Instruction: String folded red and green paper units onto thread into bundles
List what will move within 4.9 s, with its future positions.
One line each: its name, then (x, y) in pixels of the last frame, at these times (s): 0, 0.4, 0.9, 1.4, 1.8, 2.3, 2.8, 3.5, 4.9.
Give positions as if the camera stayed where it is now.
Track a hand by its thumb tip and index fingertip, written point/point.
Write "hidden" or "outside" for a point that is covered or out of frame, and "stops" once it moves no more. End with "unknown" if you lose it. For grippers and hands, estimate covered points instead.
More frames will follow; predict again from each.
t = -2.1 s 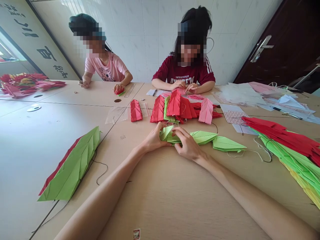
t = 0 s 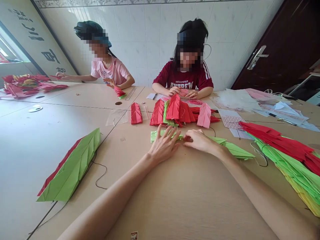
green folded paper bundle: (161, 136) (160, 137) (158, 138) (154, 140) (154, 139) (156, 139) (155, 139) (153, 139) (151, 139)
green folded paper unit: (217, 141) (217, 141) (217, 141) (206, 143) (200, 143) (188, 144) stops
white thread: (183, 138) (182, 138) (183, 140) (236, 165) stops
left hand: (179, 143)/(181, 132) (175, 141)/(179, 139) (175, 142)/(176, 142) (173, 146)/(176, 140) (179, 148)/(181, 137) (182, 150)/(188, 140) (179, 145)/(184, 140) (174, 145)/(179, 137) (169, 145)/(175, 140)
right hand: (185, 142)/(184, 142) (185, 140)/(185, 143) (186, 141)/(185, 143) (201, 148)/(193, 135) (200, 148)/(193, 139) (189, 152)/(181, 139) (202, 150)/(202, 148) (204, 143)/(197, 137) (192, 148)/(188, 144)

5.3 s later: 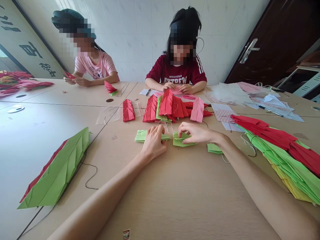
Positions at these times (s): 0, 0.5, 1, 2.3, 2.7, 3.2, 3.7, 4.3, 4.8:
green folded paper bundle: (143, 136) (144, 137) (144, 136) (145, 136) (145, 135) (146, 135) (146, 135) (150, 136) (150, 135)
green folded paper unit: (182, 139) (181, 139) (181, 140) (173, 139) (175, 140) (173, 140) (172, 139) (180, 143) (176, 142)
white thread: (225, 159) (225, 159) (225, 159) hidden hidden hidden hidden (190, 144) (190, 144)
left hand: (162, 141)/(165, 135) (163, 138)/(168, 135) (163, 140)/(165, 135) (163, 143)/(168, 136) (162, 139)/(168, 139) (162, 138)/(168, 135) (171, 145)/(175, 130) (180, 149)/(184, 138) (175, 143)/(180, 138)
right hand: (183, 142)/(180, 139) (182, 140)/(178, 138) (181, 140)/(178, 138) (173, 141)/(169, 138) (171, 146)/(168, 140) (171, 149)/(170, 139) (171, 150)/(170, 134) (191, 147)/(191, 146) (198, 149)/(201, 148)

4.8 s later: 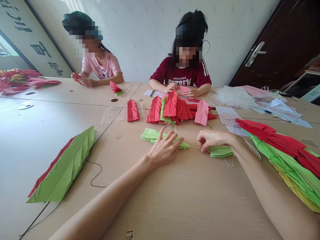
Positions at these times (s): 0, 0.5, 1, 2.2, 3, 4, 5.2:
green folded paper bundle: (154, 136) (153, 137) (153, 136) (152, 136) (148, 139) (148, 137) (146, 137)
green folded paper unit: (221, 151) (221, 151) (221, 151) (221, 151) (221, 151) (204, 147) (182, 136)
white thread: (195, 147) (195, 147) (195, 148) (186, 149) (182, 146) (187, 145) (198, 152)
left hand: (179, 145)/(184, 140) (175, 146)/(180, 143) (182, 148)/(181, 143) (180, 150)/(178, 146) (177, 148)/(176, 146) (179, 148)/(182, 139) (181, 141)/(177, 127)
right hand: (202, 152)/(205, 151) (203, 151)/(205, 150) (204, 152)/(206, 151) (187, 155)/(190, 152) (187, 150)/(190, 150) (205, 155)/(195, 143) (195, 151)/(177, 134)

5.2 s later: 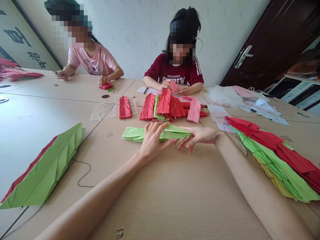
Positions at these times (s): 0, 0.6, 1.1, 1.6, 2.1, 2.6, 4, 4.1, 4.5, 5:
green folded paper bundle: (139, 134) (138, 135) (140, 135) (142, 133) (141, 133) (141, 133) (142, 134) (142, 134) (142, 133) (146, 134)
green folded paper unit: (175, 133) (172, 130) (179, 141) (184, 140) (182, 141) (182, 141) (180, 142) (180, 142) (178, 142) (175, 140)
white thread: (190, 148) (196, 130) (208, 138) (211, 141) hidden hidden hidden hidden hidden (190, 142)
left hand: (174, 138)/(170, 124) (174, 136)/(169, 121) (178, 149)/(175, 134) (172, 144)/(173, 136) (164, 141)/(171, 138) (162, 143)/(167, 136) (164, 141)/(167, 135) (164, 142)/(168, 135) (164, 143)/(168, 135) (167, 146)/(170, 135)
right hand: (187, 147)/(170, 131) (199, 131)/(198, 135) (218, 137)/(225, 141) (215, 141)/(212, 137) (183, 146)/(179, 137) (182, 145)/(179, 140) (180, 141)/(177, 140) (179, 142)/(176, 141) (174, 143)/(175, 141) (178, 136)/(177, 134)

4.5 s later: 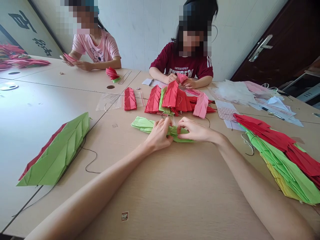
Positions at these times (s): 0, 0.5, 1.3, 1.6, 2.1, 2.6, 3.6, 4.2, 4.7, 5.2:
green folded paper unit: (182, 136) (180, 134) (175, 132) (175, 131) (177, 133) (178, 134) stops
white thread: hidden (195, 137) (202, 137) (202, 137) (201, 137) (200, 129) (195, 138) (206, 133) (213, 137) (212, 140)
left hand: (168, 136)/(172, 129) (171, 139)/(175, 129) (175, 137)/(171, 128) (174, 137)/(174, 124) (179, 139)/(177, 126) (179, 139)/(180, 130) (177, 138)/(177, 132) (177, 138)/(178, 131) (182, 139)/(176, 130) (182, 138)/(177, 129)
right hand: (178, 137)/(179, 135) (183, 130)/(182, 128) (213, 144)/(216, 142) (213, 144)/(217, 142) (214, 141)/(214, 141) (213, 130)/(214, 132) (207, 141)/(207, 142) (232, 134)/(234, 137) (230, 137)/(233, 141) (217, 135)/(227, 137)

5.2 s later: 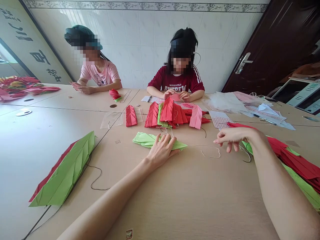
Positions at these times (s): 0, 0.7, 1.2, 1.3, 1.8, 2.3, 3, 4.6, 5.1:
green folded paper bundle: (152, 141) (153, 142) (152, 146) (152, 146) (152, 145) (155, 146) (165, 142) (69, 168) (80, 164)
green folded paper unit: (178, 145) (184, 142) (183, 145) (183, 145) (183, 139) (187, 139) (186, 134) hidden hidden
white thread: (209, 149) (203, 150) (208, 142) (210, 142) (208, 149) (204, 148) (202, 146) (93, 185) (103, 172)
left hand: (181, 150)/(176, 141) (188, 149)/(181, 139) (186, 153)/(179, 143) (186, 153)/(179, 143) (187, 145)/(179, 138) (194, 146)/(187, 135) (193, 141)/(186, 135) (208, 153)/(213, 144) (176, 139)/(179, 136)
right hand: (213, 144)/(223, 146) (198, 141)/(199, 150) (216, 143)/(221, 151) (219, 140)/(225, 151) (209, 133)/(206, 137) (197, 140)/(203, 144) (198, 131)/(197, 136) (64, 166)/(71, 166) (148, 168)/(142, 166)

